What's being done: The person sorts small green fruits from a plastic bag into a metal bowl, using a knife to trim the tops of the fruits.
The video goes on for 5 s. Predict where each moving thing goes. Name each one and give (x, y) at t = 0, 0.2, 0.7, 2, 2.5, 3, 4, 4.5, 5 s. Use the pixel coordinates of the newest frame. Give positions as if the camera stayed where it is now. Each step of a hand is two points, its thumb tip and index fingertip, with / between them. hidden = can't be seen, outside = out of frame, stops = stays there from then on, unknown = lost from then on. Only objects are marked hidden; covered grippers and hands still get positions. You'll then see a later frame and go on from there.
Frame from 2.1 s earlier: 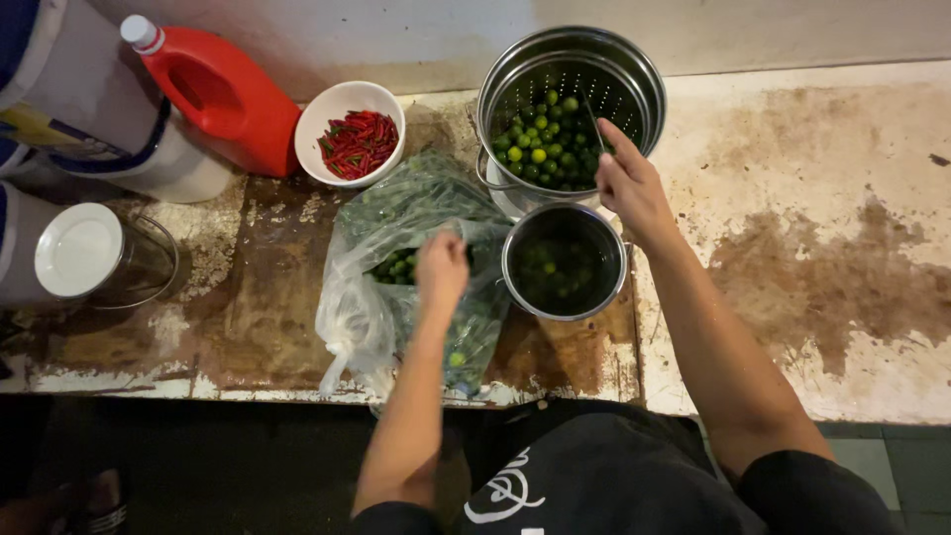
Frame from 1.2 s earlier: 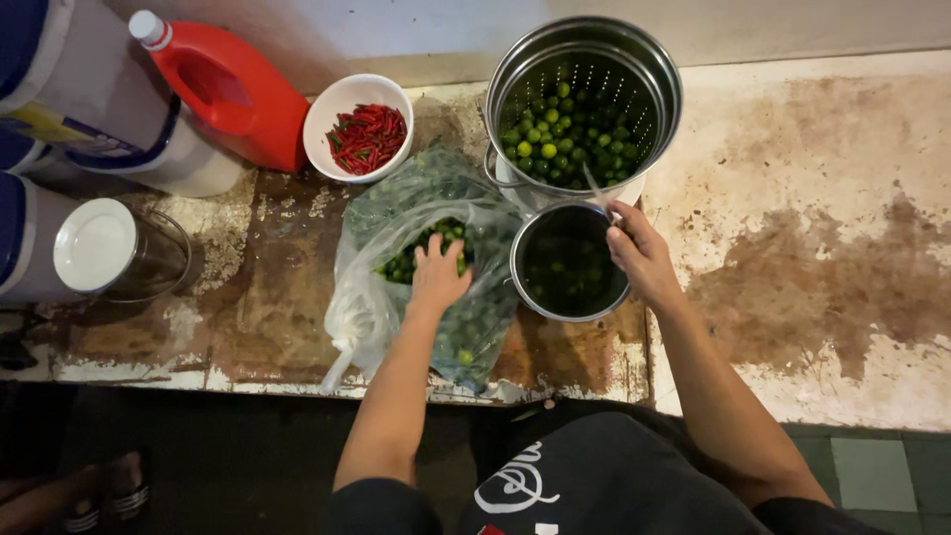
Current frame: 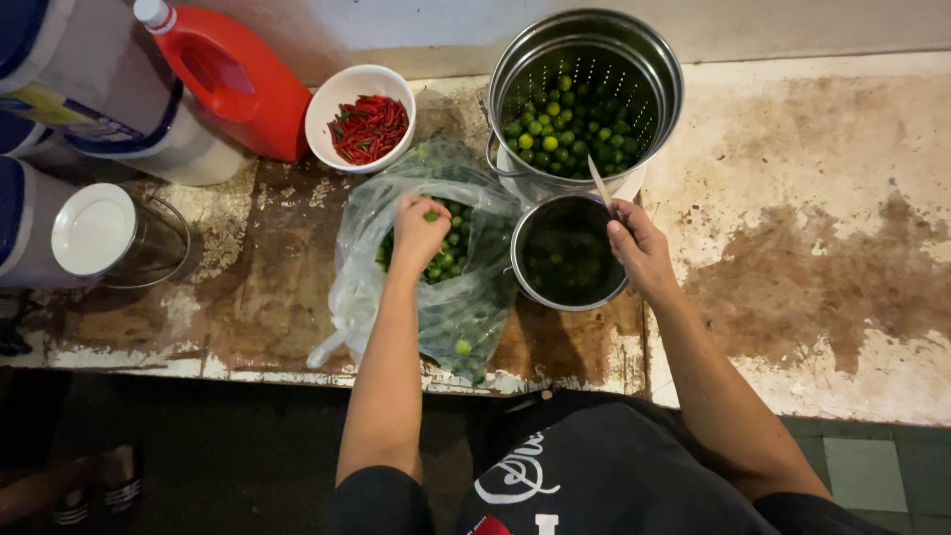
small knife: (605, 196) (604, 196) (593, 191) (543, 207) (483, 258) (474, 262) (409, 242) (429, 224) (452, 222)
handful of small green fruits: (431, 217) (429, 230) (412, 223) hidden hidden hidden hidden hidden hidden
left hand: (442, 222)/(442, 220) (440, 230)/(440, 226) (427, 213)/(428, 212) (481, 232)/(479, 231) (448, 222)/(418, 199) (443, 240)/(437, 228) (441, 256)/(423, 241) (434, 260)/(419, 239) (407, 238)/(387, 226)
right hand: (612, 225)/(607, 205) (610, 226)/(606, 207) (605, 231)/(604, 209) (550, 247)/(551, 209) (493, 287)/(496, 244) (484, 285)/(484, 250) (421, 261)/(409, 244) (440, 251)/(428, 235) (456, 245)/(443, 235)

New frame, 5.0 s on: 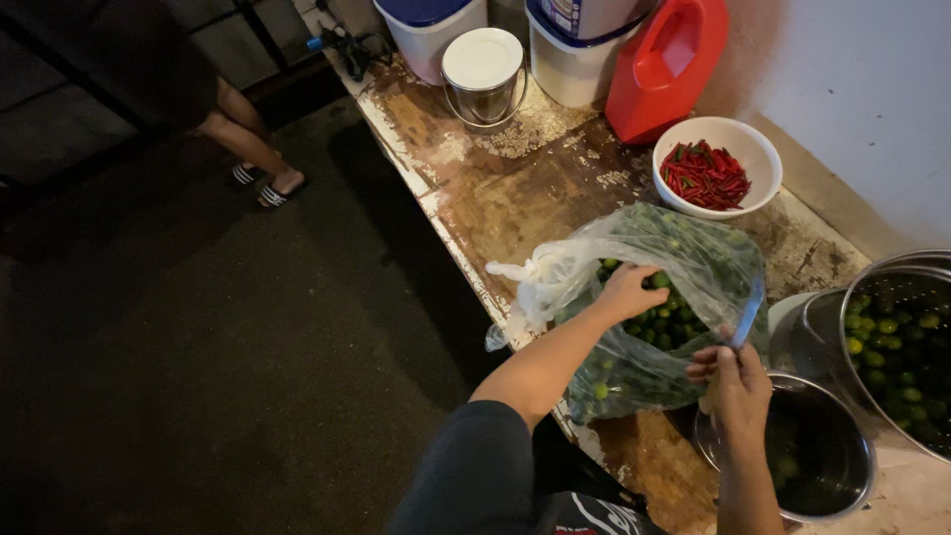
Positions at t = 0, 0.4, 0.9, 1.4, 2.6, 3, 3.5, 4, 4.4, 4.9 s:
small knife: (741, 333) (740, 344) (828, 383) (854, 487) hidden hidden (705, 304) (717, 338) (732, 351) (736, 366)
handful of small green fruits: (651, 284) (640, 300) (759, 363) (811, 437) hidden hidden hidden hidden hidden hidden
handful of small green fruits: hidden hidden hidden hidden hidden hidden hidden hidden (656, 301) (670, 341)
left hand: (667, 296)/(657, 270) (666, 280)/(658, 279) (793, 363)/(782, 343) (806, 449)/(814, 426) (668, 348)/(669, 299) (681, 345)/(680, 305) (669, 342)/(675, 306) (671, 339)/(672, 304) (673, 302)/(666, 283) (685, 315)/(685, 320)
right hand: (723, 351)/(718, 332) (728, 353)/(724, 333) (801, 395)/(806, 375) (816, 477)/(827, 471) (787, 469)/(794, 463) (786, 402)/(796, 378) (708, 328)/(704, 309) (714, 347)/(703, 335) (726, 356)/(715, 343) (735, 365)/(724, 355)

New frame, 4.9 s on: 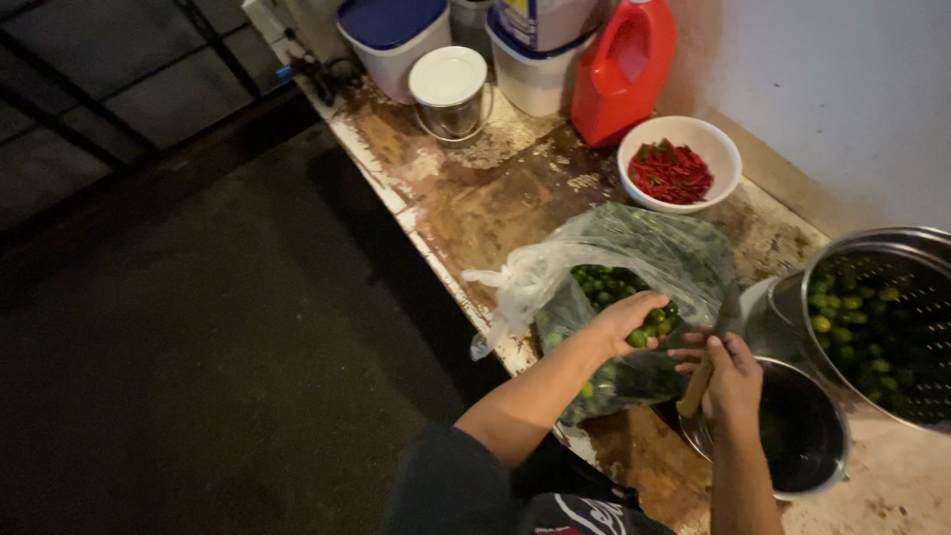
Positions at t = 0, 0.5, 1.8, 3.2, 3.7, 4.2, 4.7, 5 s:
small knife: (715, 342) (824, 418) (797, 430) (793, 431) (812, 438) (832, 442) stops
handful of small green fruits: (652, 324) (782, 397) hidden hidden hidden hidden hidden hidden
handful of small green fruits: hidden hidden hidden hidden (652, 310) (813, 424) hidden hidden
left hand: (664, 297)/(664, 303) (808, 384)/(805, 375) (624, 345)/(618, 343) (643, 361)/(664, 333) (671, 328)/(676, 318) (822, 446)/(843, 417) (736, 351)/(744, 345) (646, 317)/(644, 275)
right hand: (713, 340)/(703, 332) (810, 418)/(814, 401) (792, 445)/(814, 418) (785, 449)/(807, 420) (793, 458)/(835, 426) (807, 461)/(862, 438) stops

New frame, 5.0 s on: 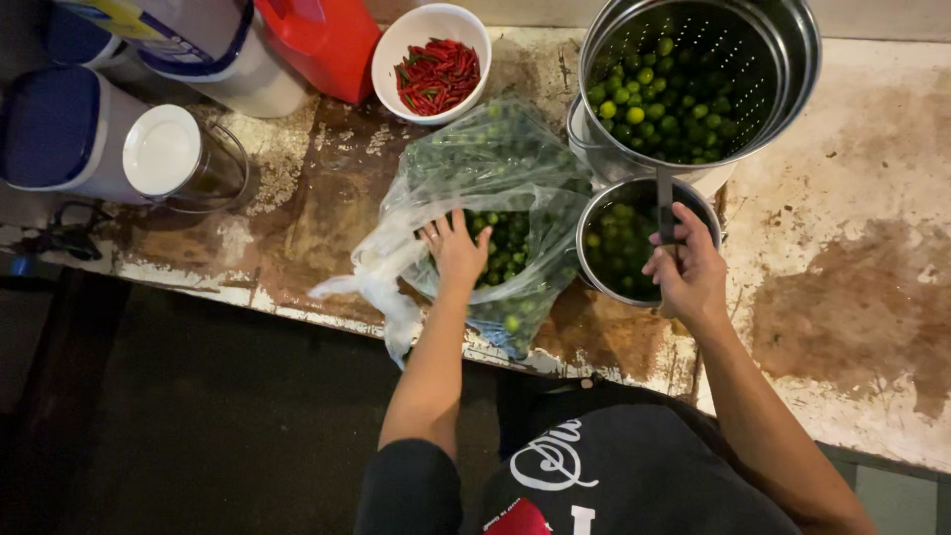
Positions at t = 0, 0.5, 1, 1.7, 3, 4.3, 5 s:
small knife: (666, 224) (657, 222) (660, 224) (663, 225) (664, 219) (658, 224) (690, 221)
handful of small green fruits: hidden hidden (494, 230) (627, 226) hidden hidden hidden
handful of small green fruits: hidden hidden hidden hidden hidden (492, 221) (637, 217)
left hand: (488, 225)/(456, 193) (510, 233)/(493, 196) (504, 239)/(501, 223) (641, 245)/(645, 219) (509, 157)/(464, 125) (505, 229)/(494, 201) (641, 232)/(641, 197)
right hand: (662, 251)/(679, 204) (655, 251)/(669, 205) (656, 251)/(669, 206) (657, 252)/(682, 204) (661, 249)/(677, 203) (656, 251)/(660, 214) (675, 248)/(703, 209)

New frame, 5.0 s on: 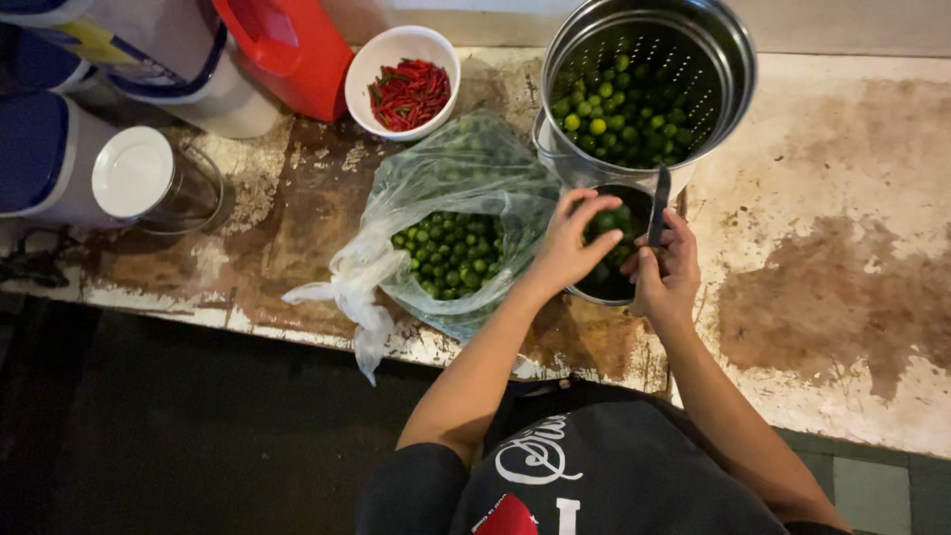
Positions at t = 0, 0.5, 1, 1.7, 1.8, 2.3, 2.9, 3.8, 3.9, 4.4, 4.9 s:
small knife: (655, 226) (658, 227) (650, 226) (642, 222) (640, 224) (637, 229) (636, 228) (643, 224) (644, 220) (632, 226) (634, 226)
left hand: (610, 237)/(609, 204) (573, 223)/(587, 193) (469, 287)/(451, 238) (518, 224)/(485, 186) (526, 218)/(499, 178) (517, 231)/(500, 208) (501, 228)/(493, 209) (491, 227)/(492, 218) (483, 224)/(477, 202) (537, 197)/(516, 169) (509, 242)/(499, 218)
right hand: (644, 252)/(667, 214) (645, 249)/(670, 213) (641, 253)/(659, 215) (635, 252)/(647, 215) (634, 254)/(646, 216) (632, 253)/(640, 218) (632, 254)/(643, 217) (636, 250)/(656, 212) (637, 250)/(656, 212) (628, 253)/(643, 214) (629, 255)/(643, 216)

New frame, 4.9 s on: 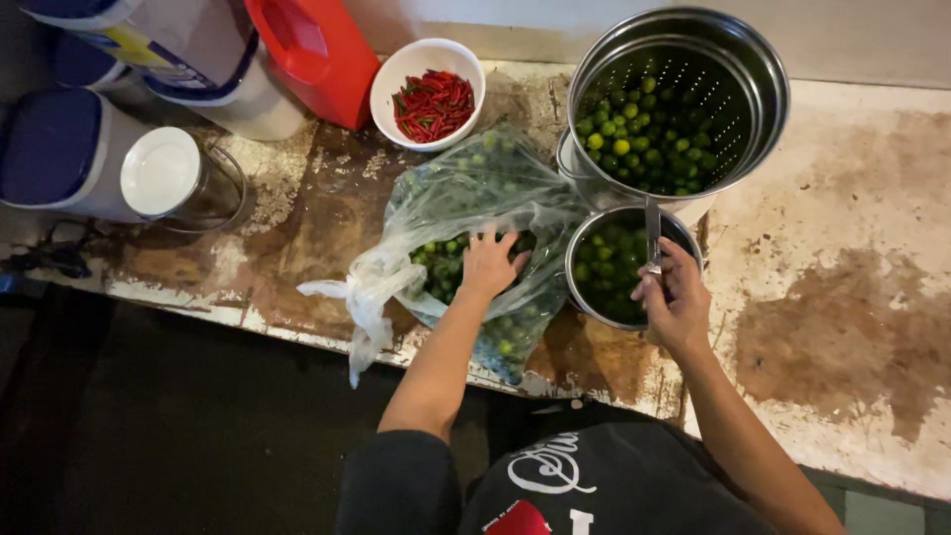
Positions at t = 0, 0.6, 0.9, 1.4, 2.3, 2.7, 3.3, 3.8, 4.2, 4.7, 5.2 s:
handful of small green fruits: hidden hidden hidden hidden hidden hidden hidden hidden hidden (477, 239) (546, 227)
left hand: (525, 257)/(516, 233) (511, 258)/(508, 233) (527, 258)/(520, 234) (517, 236)/(515, 224) (550, 245)/(559, 235) (466, 292)/(455, 290) (451, 274)/(455, 260) (474, 308)/(467, 293) (511, 241)/(480, 223) (496, 246)/(486, 231) (567, 232)/(557, 216)

